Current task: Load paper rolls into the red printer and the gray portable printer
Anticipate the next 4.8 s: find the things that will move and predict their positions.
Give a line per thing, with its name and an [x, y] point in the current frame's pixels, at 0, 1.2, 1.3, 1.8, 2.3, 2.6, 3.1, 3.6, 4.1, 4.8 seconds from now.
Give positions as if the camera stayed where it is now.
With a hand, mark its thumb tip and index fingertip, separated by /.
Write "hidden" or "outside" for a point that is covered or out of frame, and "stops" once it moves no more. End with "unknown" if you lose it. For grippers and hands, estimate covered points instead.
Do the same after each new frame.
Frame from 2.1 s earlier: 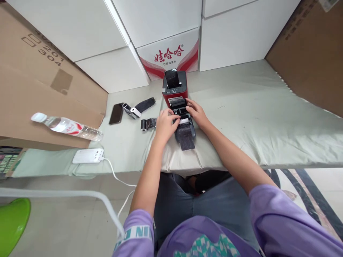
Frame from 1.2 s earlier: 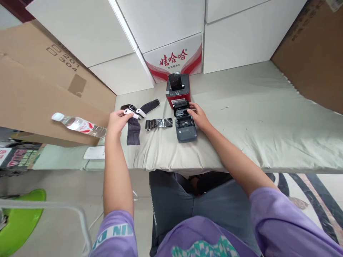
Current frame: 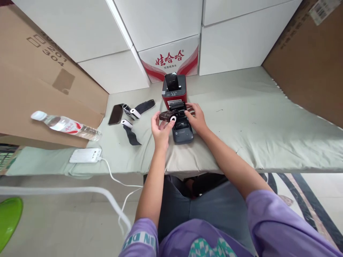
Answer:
black paper roll with glossy tail: [170, 118] [170, 121] [170, 121] [174, 117] [176, 121] [179, 120] [180, 120] [180, 123] hidden hidden
left hand: [173, 120]/[161, 111] [161, 118]/[166, 120] [162, 119]/[166, 120] [169, 122]/[167, 114] [169, 121]/[169, 119] [177, 125]/[174, 119] [176, 123]/[175, 119] [166, 120]/[172, 119] [177, 124]/[174, 118] [169, 124]/[172, 121]
right hand: [184, 111]/[184, 106] [179, 121]/[173, 120] [179, 122]/[174, 121] [184, 117]/[175, 112] [181, 122]/[179, 118] [186, 122]/[184, 119] [185, 122]/[182, 118] [184, 110]/[183, 104] [184, 121]/[179, 113] [179, 142]/[186, 119]

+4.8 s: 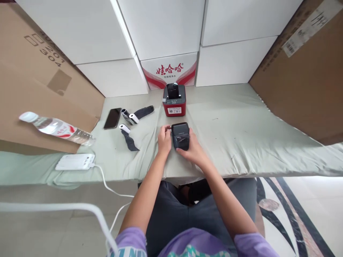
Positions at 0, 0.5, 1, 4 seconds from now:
gray portable printer: [181, 136] [191, 126] [202, 106] [203, 108]
red printer: [174, 100] [174, 100] [174, 100] [179, 121]
left hand: [168, 130]/[171, 127] [174, 132]/[176, 126] [176, 133]/[178, 129] [168, 121]/[167, 106]
right hand: [179, 148]/[185, 126] [185, 134]/[194, 121] [196, 113]/[209, 100] [194, 114]/[188, 109]

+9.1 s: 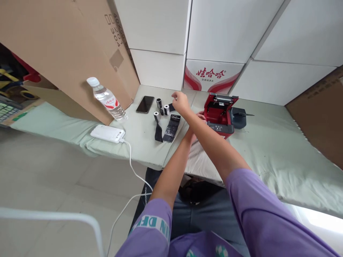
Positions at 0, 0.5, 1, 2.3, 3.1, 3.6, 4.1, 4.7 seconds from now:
white paper roll with dark tail: [167, 109] [166, 108] [229, 97] [218, 118] hidden hidden hidden hidden
left hand: [207, 120]/[204, 121] [204, 116]/[203, 118] [203, 118]/[203, 118] [218, 127]/[218, 121] [219, 128]/[218, 130] [211, 120]/[213, 114] [208, 120]/[210, 113] [217, 129]/[203, 114]
right hand: [177, 100]/[171, 96] [168, 109]/[166, 105] [223, 97]/[225, 98] [225, 105]/[221, 110] [224, 112]/[220, 106] [221, 119]/[217, 106] [220, 121]/[219, 106] [224, 131]/[225, 117]

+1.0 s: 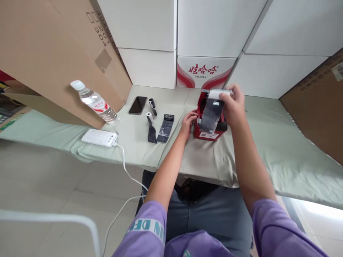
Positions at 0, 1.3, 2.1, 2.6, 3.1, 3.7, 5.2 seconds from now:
red printer: [209, 124] [209, 124] [211, 123] [213, 122] [211, 122] [213, 120] [201, 102]
white paper roll with dark tail: [219, 94] [210, 116] hidden hidden hidden hidden hidden
left hand: [196, 117]/[196, 116] [210, 125]/[210, 119] [211, 126]/[210, 128] [203, 119]/[205, 112] [200, 119]/[202, 111] [209, 128]/[195, 113] [192, 117]/[192, 113]
right hand: [213, 95]/[216, 95] [217, 103]/[213, 107] [216, 109]/[212, 103] [213, 117]/[210, 104] [213, 118]/[212, 104] [217, 129]/[217, 114] [221, 120]/[235, 111]

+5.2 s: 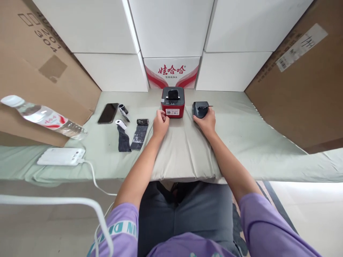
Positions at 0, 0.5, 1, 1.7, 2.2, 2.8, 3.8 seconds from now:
gray portable printer: [200, 110] [190, 123] [192, 127] [193, 126] [194, 127] [193, 127] [190, 127]
left hand: [166, 118]/[166, 114] [177, 124]/[181, 121] [180, 130]/[186, 127] [180, 129]/[184, 124] stops
right hand: [194, 118]/[206, 107] [183, 133]/[198, 118] [184, 137]/[201, 119] [184, 136]/[205, 121] [189, 131]/[201, 123] [203, 127]/[204, 114] [197, 124]/[195, 120]

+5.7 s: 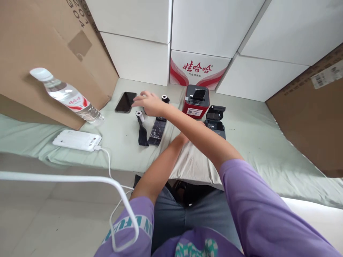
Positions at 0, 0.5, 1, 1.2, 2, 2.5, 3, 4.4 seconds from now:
gray portable printer: [215, 125] [215, 125] [215, 125] [215, 125] [215, 125] [219, 133] stops
white paper roll with dark tail: [140, 118] [207, 117] [223, 118] [218, 121] [214, 126] [216, 131] hidden hidden
right hand: [147, 109]/[137, 109] [208, 112]/[203, 105] [225, 115]/[223, 112] [218, 121]/[215, 117] [216, 125]/[209, 124] [227, 114]/[222, 111] [216, 125]/[213, 117] [204, 141]/[221, 124]

